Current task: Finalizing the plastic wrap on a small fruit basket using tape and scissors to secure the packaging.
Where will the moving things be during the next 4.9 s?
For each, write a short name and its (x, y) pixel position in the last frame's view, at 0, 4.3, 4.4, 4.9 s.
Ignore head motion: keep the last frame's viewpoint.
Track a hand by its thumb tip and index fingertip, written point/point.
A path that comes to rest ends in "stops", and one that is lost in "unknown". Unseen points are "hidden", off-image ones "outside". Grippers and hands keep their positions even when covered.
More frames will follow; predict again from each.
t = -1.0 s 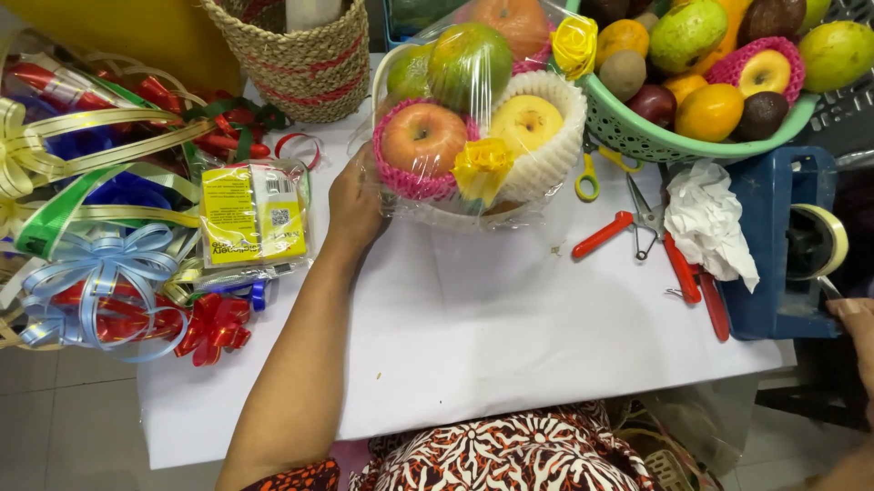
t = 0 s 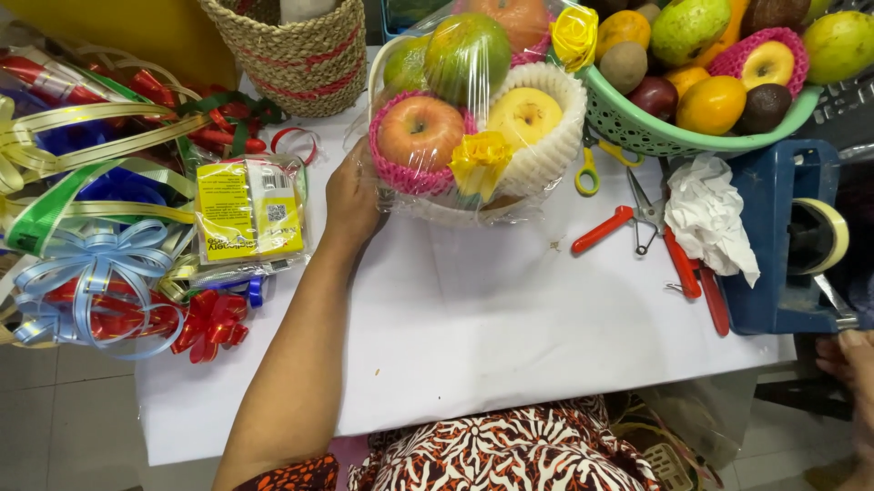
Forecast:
plastic-wrapped small fruit basket: (475, 113) (471, 115) (471, 115) (460, 123)
clear tape strip: (847, 325) hidden (728, 107) (566, 177)
left hand: (370, 147)/(389, 137) (480, 252)/(489, 253) (442, 252)/(454, 255) (350, 162)/(357, 154)
right hand: (847, 331)/(835, 335) outside/(867, 82) (745, 111)/(748, 108) (569, 182)/(565, 169)

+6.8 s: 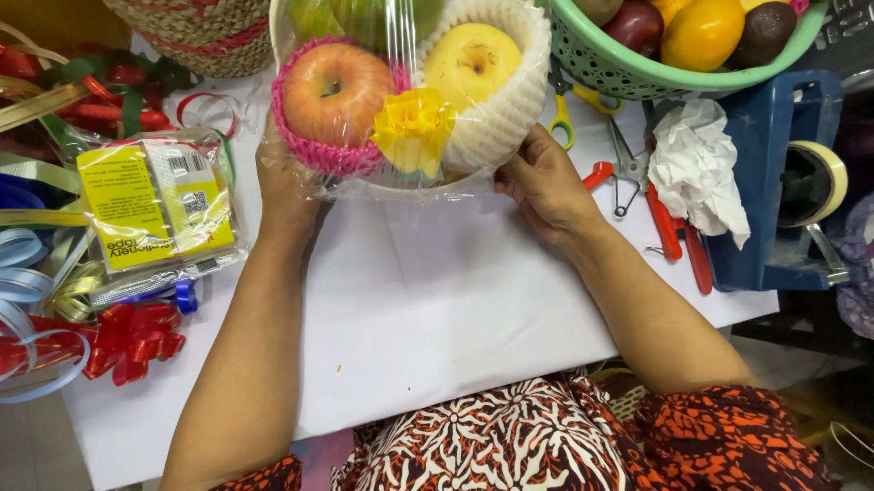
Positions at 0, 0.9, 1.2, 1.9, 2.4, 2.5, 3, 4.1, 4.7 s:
plastic-wrapped small fruit basket: (410, 79) (414, 80) (415, 79) (417, 73) (422, 68) (423, 64) (425, 65) (419, 64) (419, 72)
left hand: (356, 128)/(315, 81) (352, 124)/(314, 80) (345, 121)/(315, 81) (343, 115)/(318, 76) (287, 103)/(312, 98) (290, 104)/(312, 95) (290, 109)/(314, 109) (284, 107)/(323, 100) (275, 108)/(321, 105)
right hand: (489, 145)/(492, 129) (498, 172)/(501, 160) (508, 170)/(507, 154) (486, 187)/(498, 140) (474, 182)/(505, 127) (486, 174)/(513, 120) (495, 163)/(503, 102) (489, 178)/(495, 99) (477, 181)/(474, 113)

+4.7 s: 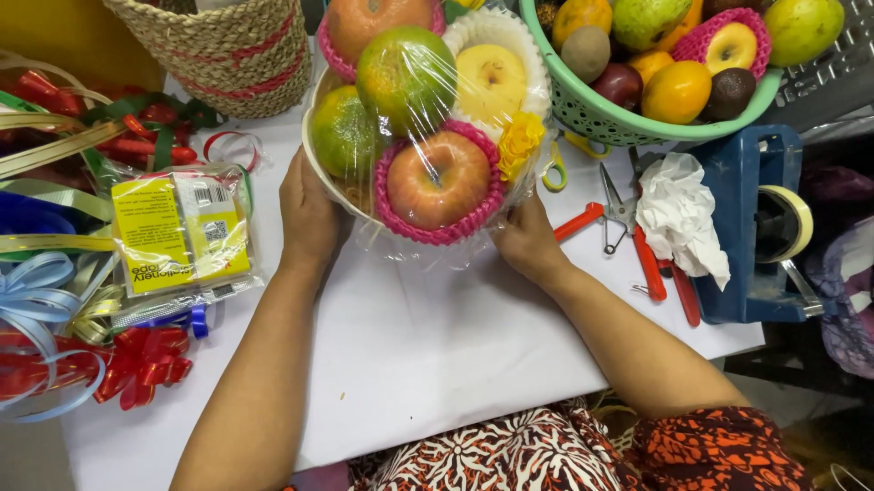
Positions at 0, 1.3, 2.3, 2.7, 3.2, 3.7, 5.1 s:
plastic-wrapped small fruit basket: (429, 120) (414, 117) (410, 117) (414, 115) stops
clear tape strip: hidden hidden (804, 279) (814, 315) stops
left hand: (300, 149)/(339, 146) (320, 155)/(337, 154) (313, 152)/(336, 153) stops
right hand: (480, 216)/(477, 156) (718, 220)/(725, 193) (820, 288)/(824, 294) (822, 319)/(817, 322) (808, 317)/(803, 324) (811, 316)/(816, 318) (816, 321)/(817, 327)

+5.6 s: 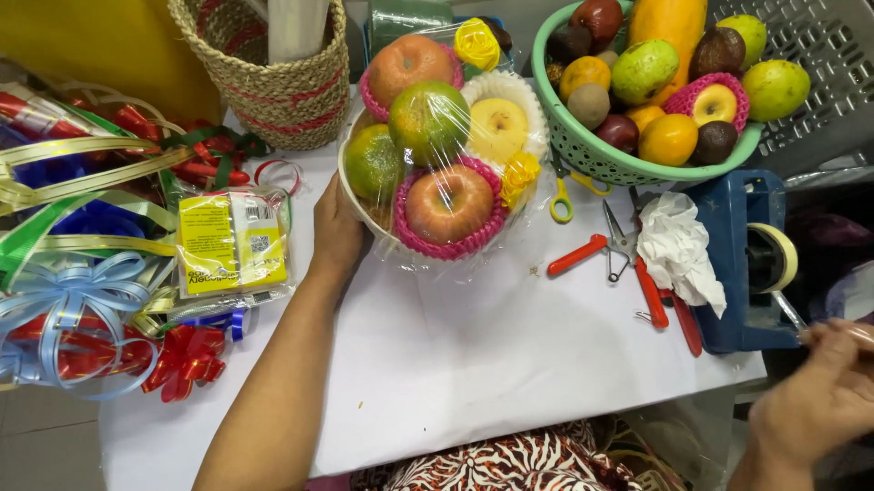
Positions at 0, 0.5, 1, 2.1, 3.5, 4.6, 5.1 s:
clear tape strip: (825, 330) (580, 188) (587, 163) (559, 174) hidden hidden hidden
right hand: (836, 332)/(837, 330) (592, 195)/(588, 186) (588, 179)/(601, 148) (563, 181)/(572, 163) (515, 187)/(511, 166) (639, 179)/(646, 169) (813, 318)/(811, 320)

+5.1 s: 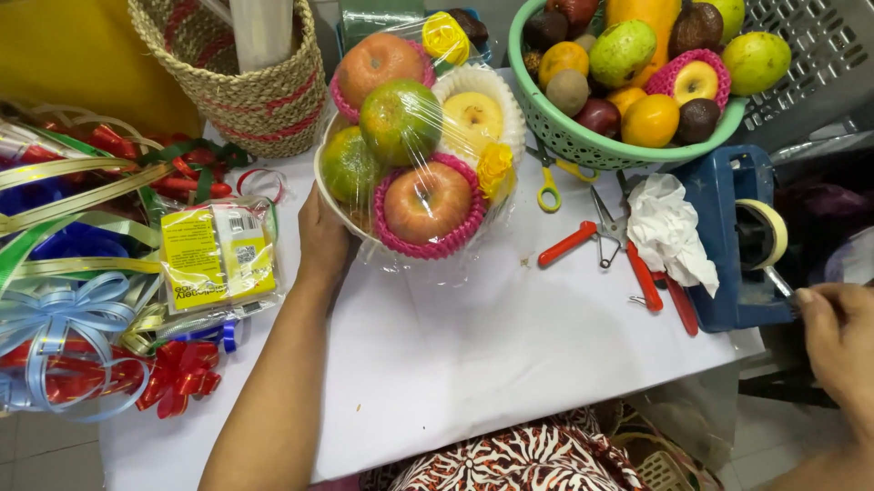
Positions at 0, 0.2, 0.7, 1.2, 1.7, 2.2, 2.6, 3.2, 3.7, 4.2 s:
clear tape strip: (782, 284) (779, 284) (783, 275) (795, 313) (796, 318) (852, 338) (596, 241) (532, 196) (517, 198) (514, 198)
right hand: (806, 292)/(805, 294) (799, 288)/(792, 296) (792, 281)/(794, 294) (802, 318)/(791, 332) (799, 322)/(792, 331) (857, 339)/(843, 331) (606, 247)/(601, 231) (528, 214)/(543, 177) (511, 213)/(527, 180) (507, 211)/(523, 180)

